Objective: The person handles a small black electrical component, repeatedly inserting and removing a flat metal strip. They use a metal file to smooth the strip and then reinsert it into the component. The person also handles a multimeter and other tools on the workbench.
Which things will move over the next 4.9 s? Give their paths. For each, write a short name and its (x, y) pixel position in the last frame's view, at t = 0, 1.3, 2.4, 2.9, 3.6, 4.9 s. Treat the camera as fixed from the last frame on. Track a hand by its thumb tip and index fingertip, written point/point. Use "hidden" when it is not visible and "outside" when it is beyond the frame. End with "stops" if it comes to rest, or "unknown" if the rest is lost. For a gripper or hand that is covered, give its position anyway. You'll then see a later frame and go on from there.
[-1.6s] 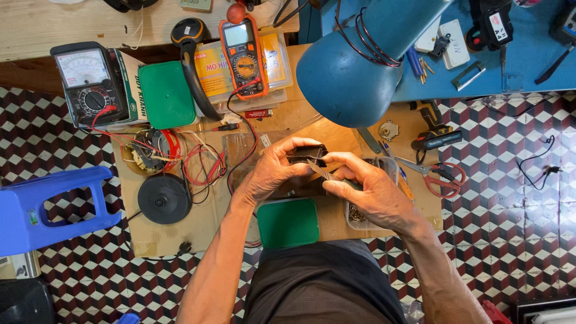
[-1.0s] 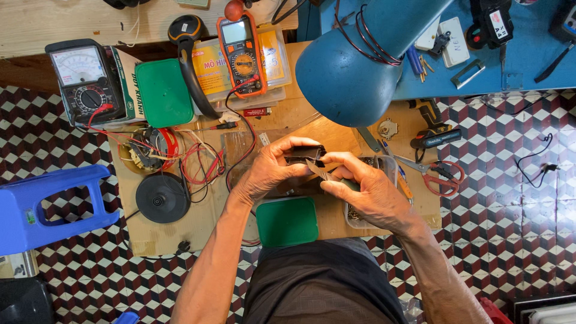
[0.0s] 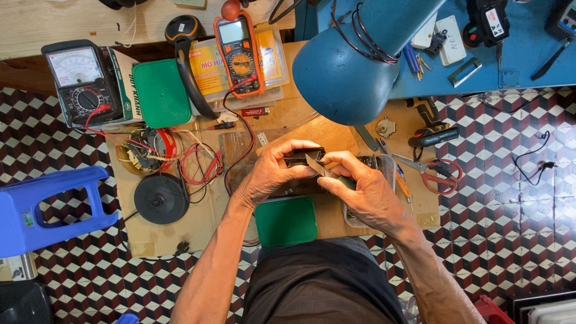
green and black utility knife: (341, 181) (364, 183) (342, 191) (330, 180) (326, 179) (324, 181)
left hand: (312, 173)/(317, 148) (321, 178)/(313, 148) (298, 144)/(306, 122) (300, 151)/(307, 125) (294, 152)/(302, 128) (293, 151)/(299, 125)
right hand: (322, 183)/(323, 161) (339, 169)/(339, 156) (328, 160)/(331, 126) (311, 167)/(321, 129) (306, 167)/(314, 133) (302, 166)/(312, 131)

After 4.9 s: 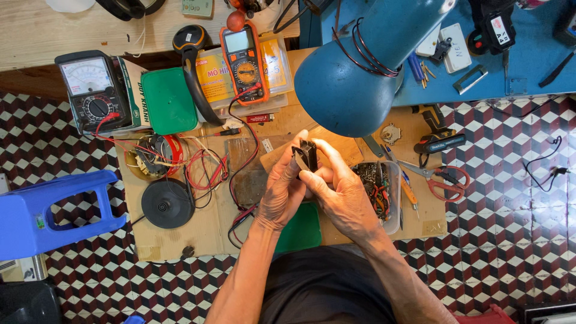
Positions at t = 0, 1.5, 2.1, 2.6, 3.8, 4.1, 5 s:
green and black utility knife: (326, 191) (330, 190) (344, 208) (343, 208) (333, 198) (334, 197) (328, 197)
left hand: (295, 161)/(302, 134) (301, 163)/(307, 136) (303, 155)/(311, 130) (306, 155)/(317, 131) (301, 161)/(313, 137) stops
right hand: (304, 176)/(314, 140) (310, 171)/(316, 140) (331, 164)/(325, 139) (333, 164)/(325, 138) (313, 179)/(328, 139) (315, 177)/(327, 138) (309, 177)/(326, 138)

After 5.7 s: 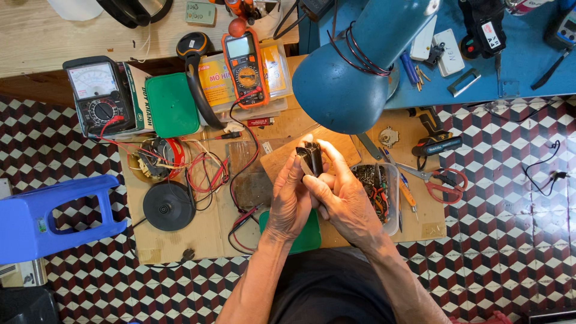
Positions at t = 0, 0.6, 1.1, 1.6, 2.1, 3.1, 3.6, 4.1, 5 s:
green and black utility knife: (328, 199) (329, 199) (329, 202) (330, 200) (329, 200) (343, 210) (341, 217) (347, 219) (330, 212)
left hand: (296, 162)/(308, 142) (299, 159)/(311, 141) (296, 161)/(310, 140) (298, 159)/(310, 142) (300, 163)/(311, 141) (309, 175)/(312, 145) (306, 168)/(307, 151) (304, 168)/(303, 151) (297, 160)/(312, 158)
right hand: (309, 181)/(320, 142) (312, 176)/(319, 142) (313, 179)/(320, 141) (313, 179)/(321, 142) (314, 177)/(324, 143) (324, 188)/(323, 158) (326, 183)/(322, 163) (338, 175)/(316, 165) (325, 174)/(315, 160)

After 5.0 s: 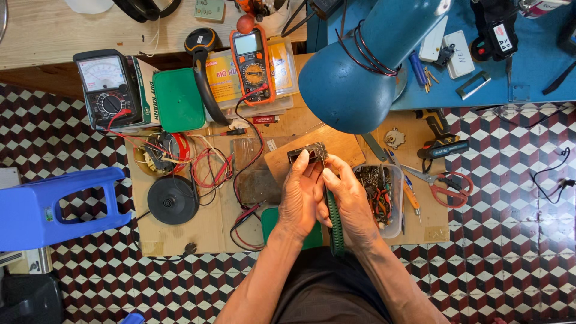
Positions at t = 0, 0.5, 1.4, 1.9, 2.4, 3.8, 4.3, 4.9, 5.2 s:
left hand: (301, 158)/(316, 156) (297, 158)/(302, 140) (297, 168)/(293, 140) (299, 166)/(294, 137) (300, 165)/(295, 135) (301, 165)/(296, 135) (295, 162)/(305, 149) (300, 163)/(297, 140) (297, 166)/(294, 142)
right hand: (329, 172)/(319, 159) (321, 184)/(329, 153) (308, 185)/(317, 150) (311, 183)/(318, 149) (312, 183)/(319, 147) (314, 180)/(320, 147) (311, 181)/(324, 143) (314, 181)/(324, 145) (312, 183)/(319, 148)

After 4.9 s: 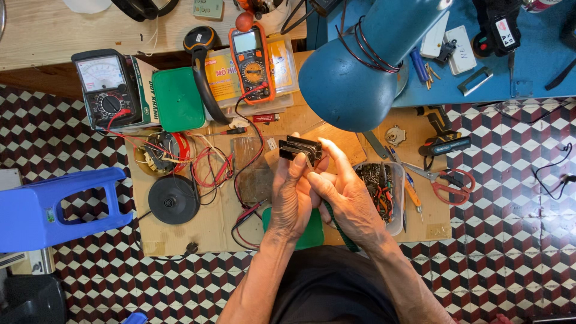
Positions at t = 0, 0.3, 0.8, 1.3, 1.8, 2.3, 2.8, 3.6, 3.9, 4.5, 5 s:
green and black utility knife: (330, 207) (328, 207) (329, 208) (334, 212) (338, 214) (336, 211) (332, 207) (344, 209) (344, 208) (341, 205) (338, 206)
left hand: (300, 159)/(297, 136) (297, 161)/(294, 137) (299, 165)/(293, 139) (300, 164)/(290, 131) (300, 164)/(288, 128) (301, 166)/(287, 128) (302, 163)/(287, 128) (301, 157)/(299, 133) (305, 157)/(303, 138) (309, 157)/(309, 139) (314, 154)/(320, 151)
right hand: (315, 176)/(325, 140) (313, 178)/(319, 142) (315, 178)/(319, 146) (318, 182)/(322, 148) (318, 183)/(318, 150) (318, 183)/(318, 149) (313, 179)/(316, 150) (336, 168)/(323, 146) (334, 166)/(324, 145) (335, 164)/(323, 146) (339, 163)/(324, 148)

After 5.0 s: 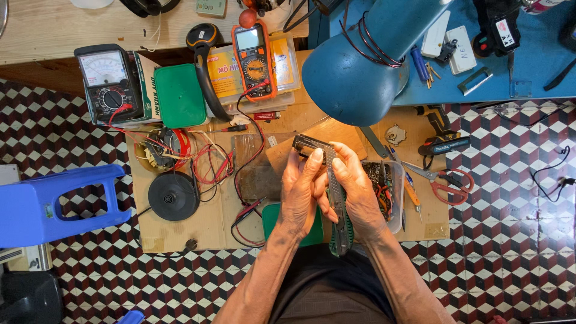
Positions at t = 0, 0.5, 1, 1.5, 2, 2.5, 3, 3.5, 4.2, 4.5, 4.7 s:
small black electrical component: (312, 148) (316, 148) (317, 150) (313, 151) (315, 151) (319, 151) (322, 150) (322, 151) (326, 154) stops
green and black utility knife: (337, 202) (341, 206) (354, 204) (344, 207) (344, 205) (348, 205) (359, 202) (357, 204) (358, 206) stops
left hand: (315, 151)/(320, 148) (320, 153)/(317, 151) (317, 157)/(321, 152) (312, 151)/(320, 152) (314, 150)/(322, 151) (323, 153)/(325, 159) (325, 158)/(323, 147) (322, 158)/(326, 152) (325, 158)/(332, 158) (327, 160)/(335, 161) (326, 162)/(330, 157)
right hand: (339, 160)/(325, 145) (344, 161)/(334, 140) (361, 162)/(342, 146) (346, 163)/(336, 139) (349, 162)/(341, 137) (356, 161)/(337, 137) (364, 158)/(339, 140) stops

